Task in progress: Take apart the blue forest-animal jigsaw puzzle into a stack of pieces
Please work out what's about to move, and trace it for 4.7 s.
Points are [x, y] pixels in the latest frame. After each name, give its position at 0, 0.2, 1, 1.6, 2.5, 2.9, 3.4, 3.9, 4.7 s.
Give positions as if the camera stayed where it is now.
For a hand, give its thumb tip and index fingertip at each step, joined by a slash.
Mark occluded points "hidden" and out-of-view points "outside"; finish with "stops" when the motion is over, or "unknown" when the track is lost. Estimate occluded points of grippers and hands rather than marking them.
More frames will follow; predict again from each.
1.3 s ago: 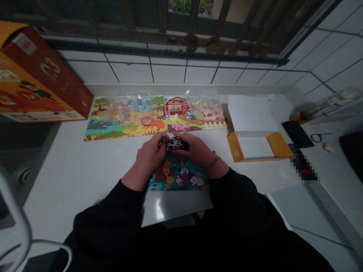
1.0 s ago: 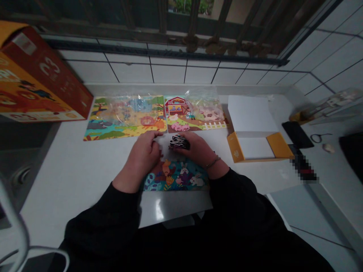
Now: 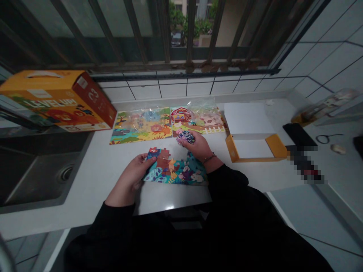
stack of jigsaw pieces: [186, 137] [186, 137] [187, 135] [187, 137] [180, 145] [181, 144] [181, 144] [178, 148] [179, 149]
red, blue and brown jigsaw section: [158, 156] [159, 156] [157, 153] [152, 152] [162, 145] [166, 145] [166, 145] [165, 144] [159, 146]
left hand: [161, 159]/[155, 158] [165, 162]/[160, 162] [157, 158]/[153, 159] [151, 156]/[147, 159] [170, 143]/[175, 143] [164, 140]/[168, 142] [160, 135]/[165, 142] [156, 133]/[163, 138] [160, 151]/[155, 146]
right hand: [178, 141]/[184, 134] [178, 141]/[184, 134] [180, 139]/[185, 136] [179, 140]/[185, 136] [177, 148]/[176, 147] [177, 146]/[176, 147] [178, 145]/[176, 147] [172, 154]/[172, 147] [172, 161]/[173, 146]

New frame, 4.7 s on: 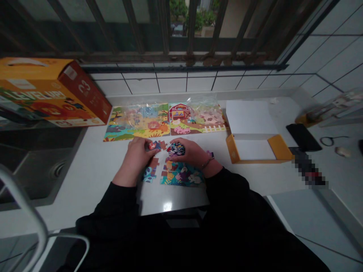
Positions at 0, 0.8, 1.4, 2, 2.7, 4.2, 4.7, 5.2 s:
stack of jigsaw pieces: [176, 149] [176, 150] [178, 143] [178, 143] [175, 149] [175, 144] [176, 146] [181, 141]
light blue and brown jigsaw section: [150, 171] [150, 171] [152, 168] [157, 165] [153, 158] hidden hidden hidden
left hand: [157, 150]/[152, 145] [166, 151]/[168, 140] [153, 174]/[146, 166] [159, 171]/[153, 165] [159, 160]/[152, 158] unknown
right hand: [169, 162]/[171, 145] [169, 161]/[169, 145] [170, 154]/[174, 135] [169, 154]/[174, 136] [168, 161]/[169, 148] [168, 156]/[173, 139] [170, 157]/[170, 136] [172, 148]/[177, 134]

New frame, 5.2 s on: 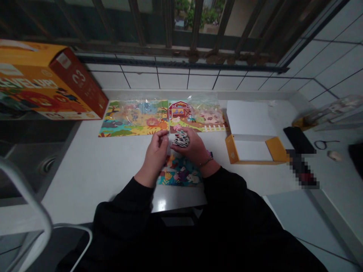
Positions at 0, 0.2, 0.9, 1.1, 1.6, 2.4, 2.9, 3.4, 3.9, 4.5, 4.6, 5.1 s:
stack of jigsaw pieces: [181, 139] [183, 140] [202, 155] [192, 161] [193, 159] [189, 163] [187, 163] [223, 156] [216, 166] [212, 167] stops
blue forest-animal jigsaw puzzle: [180, 171] [180, 171] [180, 171] [180, 171] [180, 171] [180, 171] [180, 171] [192, 177] [172, 198] [173, 188] [174, 188] [174, 182]
teal and orange jigsaw section: hidden hidden hidden hidden hidden hidden hidden [164, 182] [140, 193] [138, 183] [137, 181] [144, 187]
left hand: [166, 137]/[168, 132] [170, 150]/[170, 143] [186, 161]/[185, 156] [182, 159]/[185, 157] [175, 166]/[174, 154] [178, 162]/[183, 153] [186, 147]/[183, 143] [199, 197]/[200, 174] [170, 208]/[179, 201] [170, 174]/[176, 163] [174, 175]/[178, 162] [150, 189]/[145, 172]
right hand: [172, 146]/[177, 132] [174, 145]/[179, 132] [191, 166]/[199, 144] [184, 174]/[190, 155] [184, 169]/[193, 147] [181, 178]/[185, 156] [179, 175]/[181, 154] [208, 162]/[223, 146] [204, 174]/[215, 157] [201, 176]/[210, 157] stops

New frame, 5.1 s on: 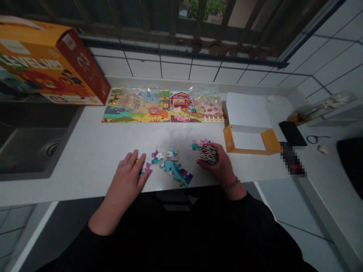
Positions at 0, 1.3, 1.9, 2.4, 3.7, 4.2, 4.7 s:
stack of jigsaw pieces: [209, 154] [192, 158] [191, 161] [190, 161] [188, 163] [184, 165] [183, 163]
teal and orange jigsaw section: [144, 169] [148, 164] [153, 160] [152, 152] [166, 159] [173, 161] hidden
left hand: [150, 171]/[145, 156] [141, 174]/[148, 165] [151, 167]/[151, 156] [148, 154]/[142, 151] [170, 166]/[162, 154] [168, 166]/[173, 156] [173, 165]/[182, 150]
right hand: [196, 162]/[207, 145] [180, 168]/[189, 150] [180, 171]/[188, 151] [179, 171]/[187, 152] [178, 175]/[184, 154] [173, 178]/[180, 157] [174, 176]/[180, 153]

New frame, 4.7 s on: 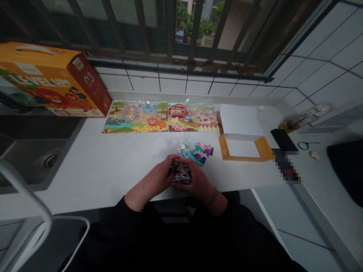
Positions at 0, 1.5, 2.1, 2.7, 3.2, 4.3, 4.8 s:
stack of jigsaw pieces: [181, 172] [194, 174] [194, 176] [212, 179] [207, 172] [202, 166] [206, 171]
teal and white jigsaw section: [186, 150] [179, 149] [182, 154] [196, 157] [197, 153] hidden hidden
left hand: [172, 174]/[180, 159] [178, 150]/[175, 149] [182, 161]/[182, 151] [197, 166]/[198, 156] [199, 160]/[197, 154] [203, 144]/[206, 148] [203, 150]/[201, 142]
right hand: [172, 185]/[178, 162] [184, 186]/[191, 164] [185, 189]/[192, 165] [202, 191]/[210, 169] [198, 185]/[203, 163] [190, 178]/[203, 154] [196, 181]/[205, 158]

